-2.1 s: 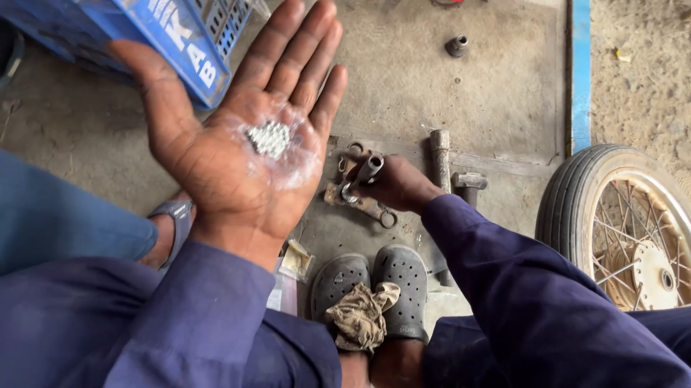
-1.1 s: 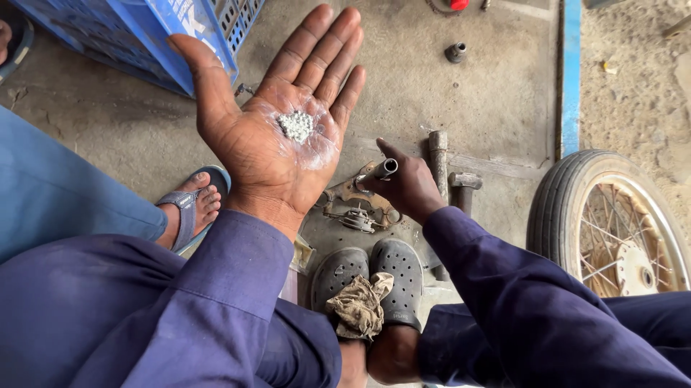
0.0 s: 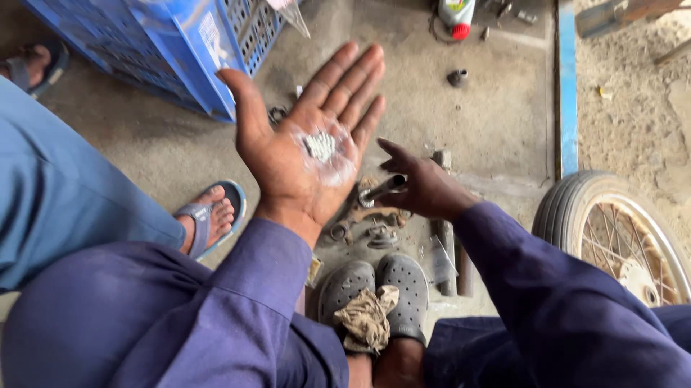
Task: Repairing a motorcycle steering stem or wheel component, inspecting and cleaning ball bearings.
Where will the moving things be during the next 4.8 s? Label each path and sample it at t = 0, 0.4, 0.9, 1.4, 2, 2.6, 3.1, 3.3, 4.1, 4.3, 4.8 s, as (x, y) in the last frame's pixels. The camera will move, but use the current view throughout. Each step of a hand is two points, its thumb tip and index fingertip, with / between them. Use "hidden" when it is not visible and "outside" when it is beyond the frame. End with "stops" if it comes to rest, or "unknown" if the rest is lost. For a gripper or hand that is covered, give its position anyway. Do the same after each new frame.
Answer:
metal steering stem with triple clamp: (369, 206) (362, 185) stops
pile of greased ball bearings: (320, 145) (347, 149) (362, 163) (358, 165) (353, 160) (342, 158) (327, 149) (323, 150) (303, 143) stops
left hand: (219, 76)/(357, 49) (248, 72)/(394, 48) (270, 82)/(414, 67) (269, 85)/(408, 72) (266, 86)/(395, 67) (256, 87)/(378, 65) (232, 85)/(357, 55) (228, 85)/(355, 55) (206, 85)/(335, 61) (203, 82)/(334, 58) (202, 88)/(331, 59)
right hand: (383, 194)/(385, 138) (408, 207)/(406, 159) (358, 253)/(361, 178) (361, 248)/(358, 193) (360, 257)/(355, 194) (424, 215)/(384, 184) (441, 207)/(429, 190) (414, 218)/(404, 204) (372, 225)/(370, 202) (368, 220)/(371, 200) (355, 225)/(374, 200)

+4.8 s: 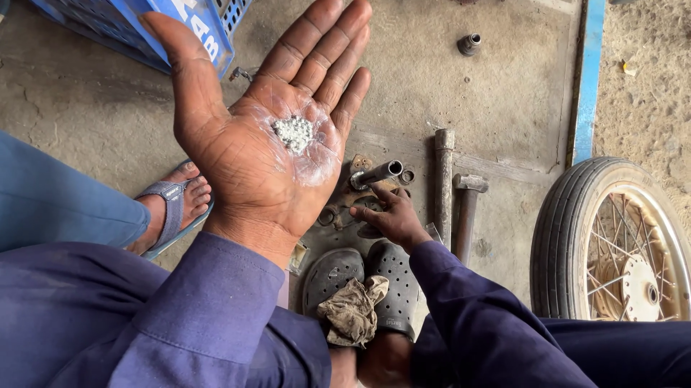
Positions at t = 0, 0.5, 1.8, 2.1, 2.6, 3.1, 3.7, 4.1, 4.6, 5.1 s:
pile of greased ball bearings: (293, 133) (293, 128) (292, 125) (290, 125) (295, 129) (343, 149) (361, 169) stops
left hand: (158, 53)/(333, 17) (169, 39)/(331, 8) (166, 49)/(325, 14) (163, 45)/(323, 14) (185, 43)/(335, 9) (299, 38)/(410, 27) (267, 52)/(437, 56) (284, 55)/(444, 72) (262, 59)/(439, 66) (255, 65)/(438, 65)
right hand: (353, 213)/(373, 185) (353, 211)/(369, 183) (354, 206)/(372, 182) (354, 204)/(371, 181) (354, 206)/(376, 181) (488, 102)/(505, 77) (375, 266)/(374, 193) (371, 265)/(376, 196) (372, 269)/(369, 204) (375, 280)/(362, 204)

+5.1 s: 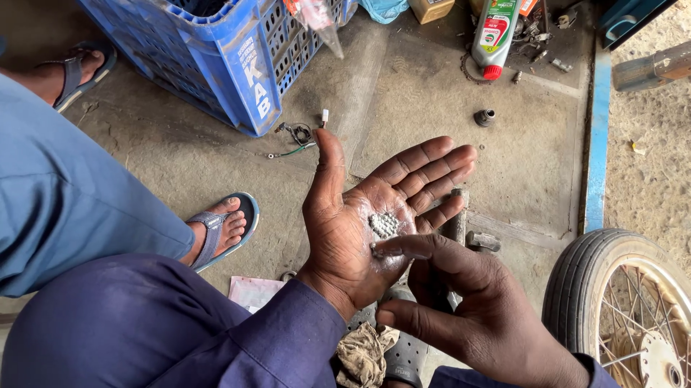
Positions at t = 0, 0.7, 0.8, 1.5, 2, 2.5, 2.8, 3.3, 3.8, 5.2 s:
pile of greased ball bearings: (383, 224) (374, 218) (376, 219) (350, 192) (343, 192) (331, 188) (332, 188) (327, 187) (324, 186) (372, 201)
left hand: (307, 135)/(451, 142) (300, 133)/(429, 138) (301, 132)/(434, 138) (283, 105)/(398, 101) (284, 103)/(393, 109) (266, 106)/(382, 110) (265, 105)/(384, 109) (261, 107)/(380, 108) (258, 111)/(376, 109) (301, 115)/(431, 118)
right hand: (387, 320)/(380, 251) (460, 296)/(405, 249) (482, 278)/(404, 249) (493, 217)/(471, 204) (407, 252)/(396, 230) (393, 253)/(389, 228) (387, 254)/(388, 230) (387, 249)/(387, 228) (385, 251)/(388, 229) (479, 179)/(481, 139)

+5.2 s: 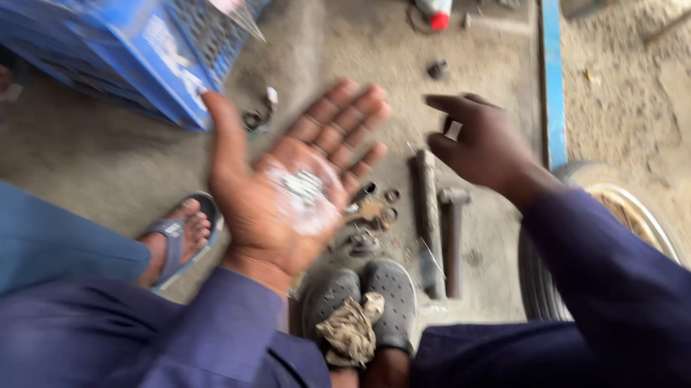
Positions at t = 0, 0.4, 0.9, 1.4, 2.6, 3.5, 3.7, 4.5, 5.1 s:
pile of greased ball bearings: (302, 188) (320, 195) (328, 198) (317, 193) (302, 182) (295, 179) stops
left hand: (199, 103)/(349, 83) (201, 107)/(378, 84) (233, 107)/(390, 101) (230, 110)/(370, 100) (199, 99)/(342, 95) (197, 109)/(340, 94) (198, 111)/(343, 91) (239, 113)/(337, 97) (208, 112)/(334, 87)
right hand: (430, 140)/(426, 96) (365, 268)/(349, 201) (362, 270)/(358, 215) (346, 302)/(341, 228) (381, 216)/(373, 190) (374, 215)/(363, 190) (375, 217)/(361, 195) (384, 214)/(365, 188) (391, 208)/(372, 181)

